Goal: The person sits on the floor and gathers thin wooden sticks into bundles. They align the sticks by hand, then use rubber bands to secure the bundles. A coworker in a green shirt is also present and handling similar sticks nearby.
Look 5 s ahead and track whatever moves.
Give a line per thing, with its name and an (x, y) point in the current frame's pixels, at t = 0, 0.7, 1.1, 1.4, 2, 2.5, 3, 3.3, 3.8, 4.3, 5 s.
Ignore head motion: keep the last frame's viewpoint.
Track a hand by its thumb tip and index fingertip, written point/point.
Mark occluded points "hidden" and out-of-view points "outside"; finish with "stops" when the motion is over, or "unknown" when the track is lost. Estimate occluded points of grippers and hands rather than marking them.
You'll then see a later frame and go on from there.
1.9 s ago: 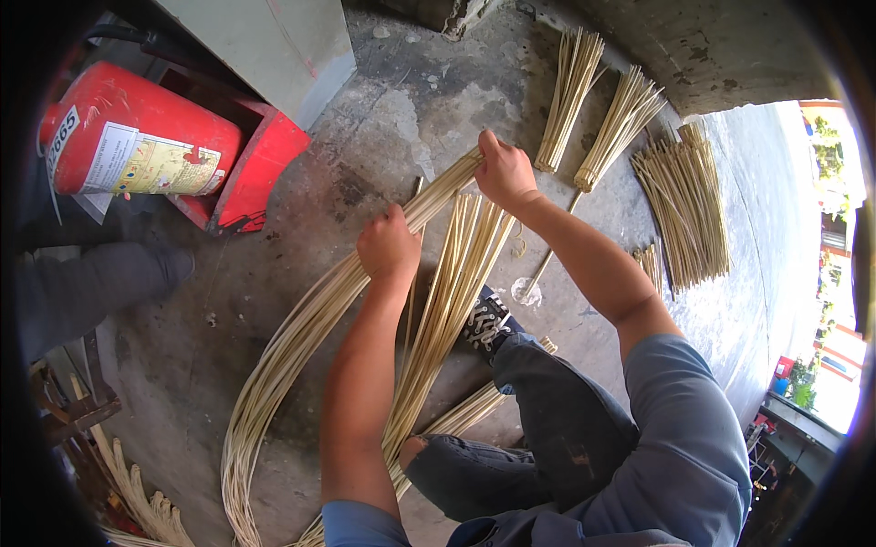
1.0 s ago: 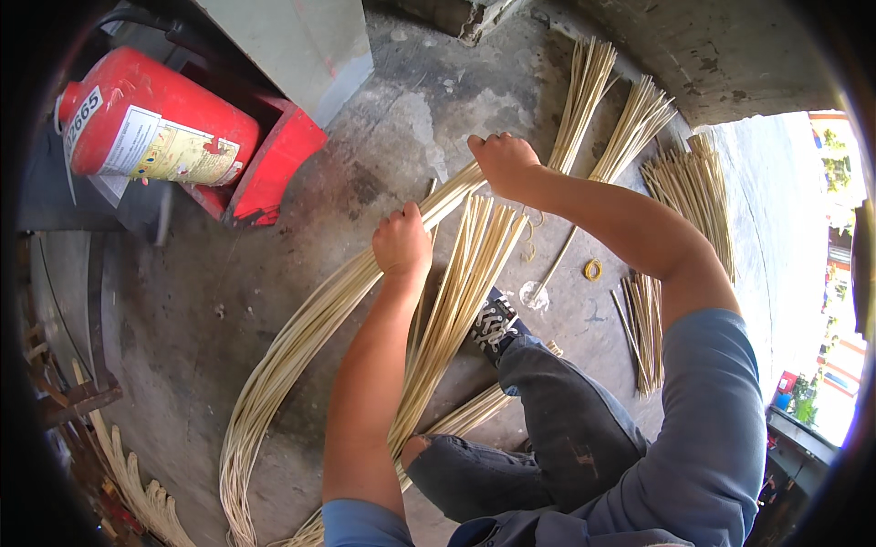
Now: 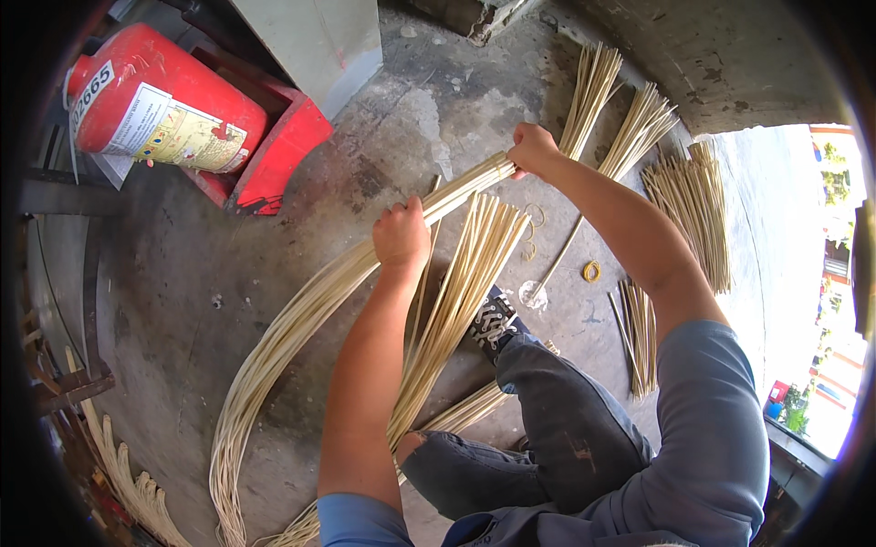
long curved bundle of pale sticks: (301, 315) (297, 312) (312, 309) (305, 298) (267, 337) (257, 330) (309, 292) stops
straighter bundle of yellowish sticks: (443, 325) (443, 325) (443, 325) (443, 325) (443, 325) (443, 325) (443, 325) (443, 325) (443, 325) (439, 335) (437, 359)
left hand: (418, 217)/(412, 212) (415, 221)/(407, 206) (427, 229)/(419, 215) (404, 214)/(396, 203) (406, 213)/(383, 183) (400, 214)/(368, 170) (402, 246)/(380, 223) (416, 284)/(396, 262) (435, 298)/(433, 291) (447, 287)/(437, 292) (406, 278)/(391, 258)
right hand: (511, 155)/(512, 146) (511, 153)/(520, 148) (533, 117)/(529, 110) (537, 148)/(537, 146) (548, 194)/(548, 191) (537, 184)/(542, 182) (547, 205)/(547, 201) (537, 208)/(537, 206) (543, 206)/(544, 199) (548, 210)/(553, 207) (429, 271)/(428, 234)

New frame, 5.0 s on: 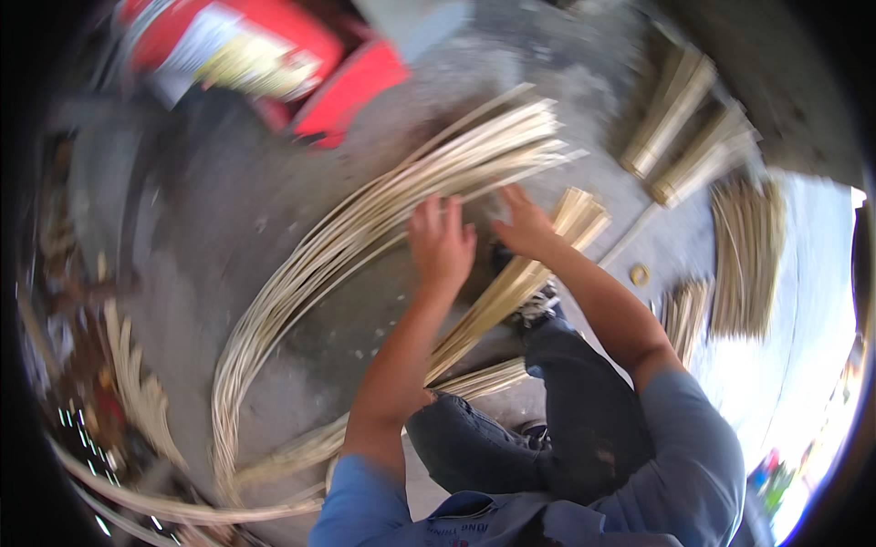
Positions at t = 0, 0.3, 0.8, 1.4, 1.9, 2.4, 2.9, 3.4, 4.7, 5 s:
long curved bundle of pale sticks: (322, 260) (268, 288) (353, 212) (341, 222) (324, 236) (346, 221) (348, 219) (362, 207) stops
left hand: (466, 226)/(456, 200) (475, 191)/(467, 173) (485, 195)/(481, 161) (460, 184)/(450, 176) (450, 178)/(446, 180) (506, 153)/(499, 147) (501, 182)/(492, 181) (498, 168)/(486, 167) stops
right hand: (490, 224)/(498, 186) (510, 202)/(517, 195) (517, 166)/(506, 179) (502, 170)/(494, 174) (520, 171)/(518, 174) (521, 164)/(502, 166) (503, 155)/(488, 162) (529, 155)/(523, 159) (527, 150)/(528, 167) (532, 153)/(531, 165)

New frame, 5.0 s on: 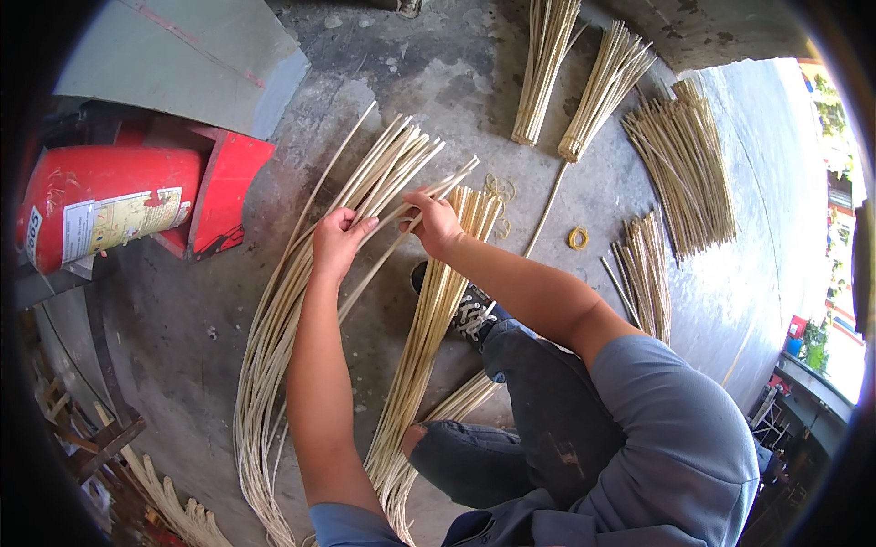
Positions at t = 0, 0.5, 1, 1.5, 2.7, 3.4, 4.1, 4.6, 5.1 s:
left hand: (377, 219)/(366, 221) (374, 213)/(367, 222) (387, 227)/(375, 222) (369, 218)/(359, 210) (380, 221)/(375, 225) (386, 221)/(382, 223) (357, 211)/(341, 197) (390, 224)/(385, 225) (374, 217)/(369, 195)

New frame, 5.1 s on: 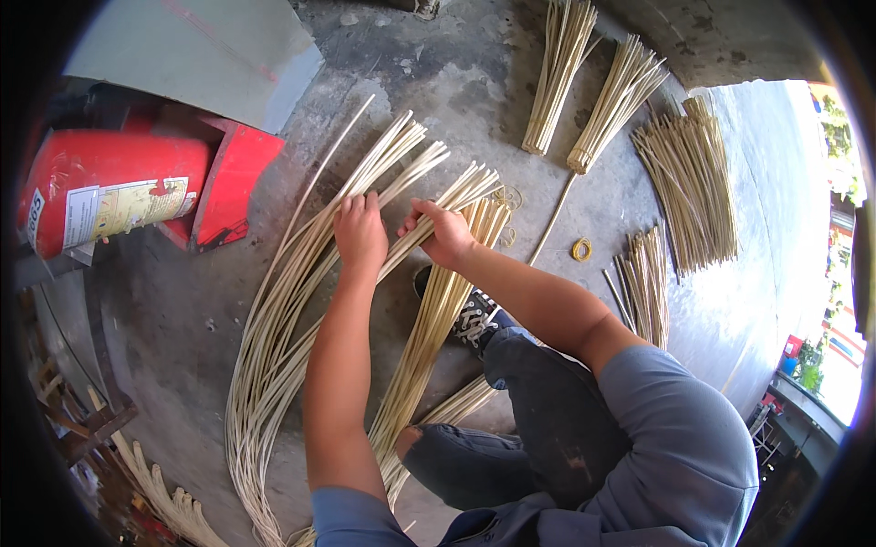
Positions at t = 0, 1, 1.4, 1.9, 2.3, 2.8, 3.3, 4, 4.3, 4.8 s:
long curved bundle of pale sticks: (290, 308) (284, 316) (280, 320) (285, 315) (275, 321) (281, 313) (280, 315) (285, 318) (289, 313) (289, 322)
left hand: (378, 220)/(373, 197) (381, 220)/(376, 221) (378, 219)/(370, 223) (370, 209)/(360, 200) (379, 221)/(374, 213) (385, 213)/(383, 220) (377, 205)/(378, 214) (379, 211)/(373, 211) (383, 220)/(376, 213) (398, 213)/(385, 228)

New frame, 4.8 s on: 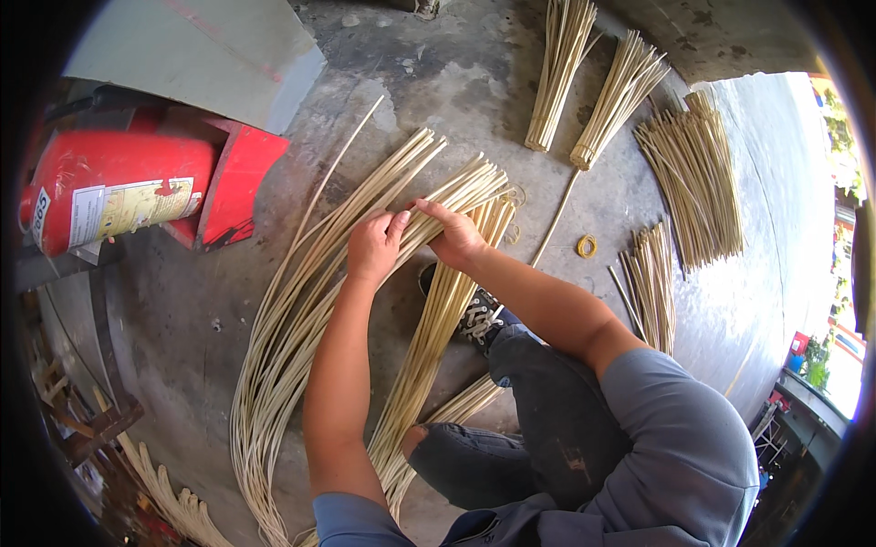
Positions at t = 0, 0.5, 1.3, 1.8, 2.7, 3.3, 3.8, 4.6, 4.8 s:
long curved bundle of pale sticks: (298, 317) (298, 312) (294, 314) (296, 311) (297, 313) (306, 311) (293, 309) (316, 301) (318, 301)
left hand: (408, 209)/(395, 225) (391, 211)/(382, 204) (402, 214)/(395, 213) (387, 202)/(383, 206) (388, 198)/(386, 207) (377, 198)/(370, 188) (354, 199)/(342, 189) (379, 209)/(377, 211) (382, 215)/(378, 212)

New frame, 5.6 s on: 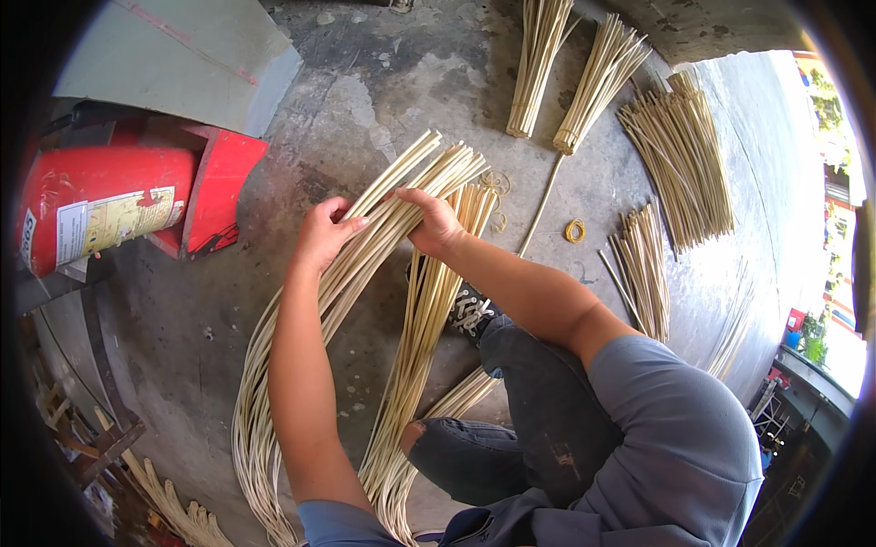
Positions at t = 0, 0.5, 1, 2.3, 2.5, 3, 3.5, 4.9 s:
long curved bundle of pale sticks: (312, 301) (311, 302) (310, 303) (313, 308) (313, 310) (302, 308) (296, 313) (265, 333)
straighter bundle of yellowish sticks: (423, 325) (423, 325) (423, 325) (423, 325) (423, 325) (423, 325) (423, 325) (412, 344)
left hand: (365, 219)/(358, 212) (352, 203)/(351, 211) (354, 210)/(352, 211) (351, 208)/(350, 213) (350, 206)/(349, 218) (351, 200)/(342, 214) (384, 229)/(359, 202) (418, 294)/(404, 296)
right hand: (398, 188)/(389, 187) (398, 188)/(391, 189) (395, 190)/(390, 189) (400, 190)/(390, 189) (399, 191)/(391, 188) (400, 190)/(391, 186) (402, 182)/(393, 183) (409, 257)/(411, 231)

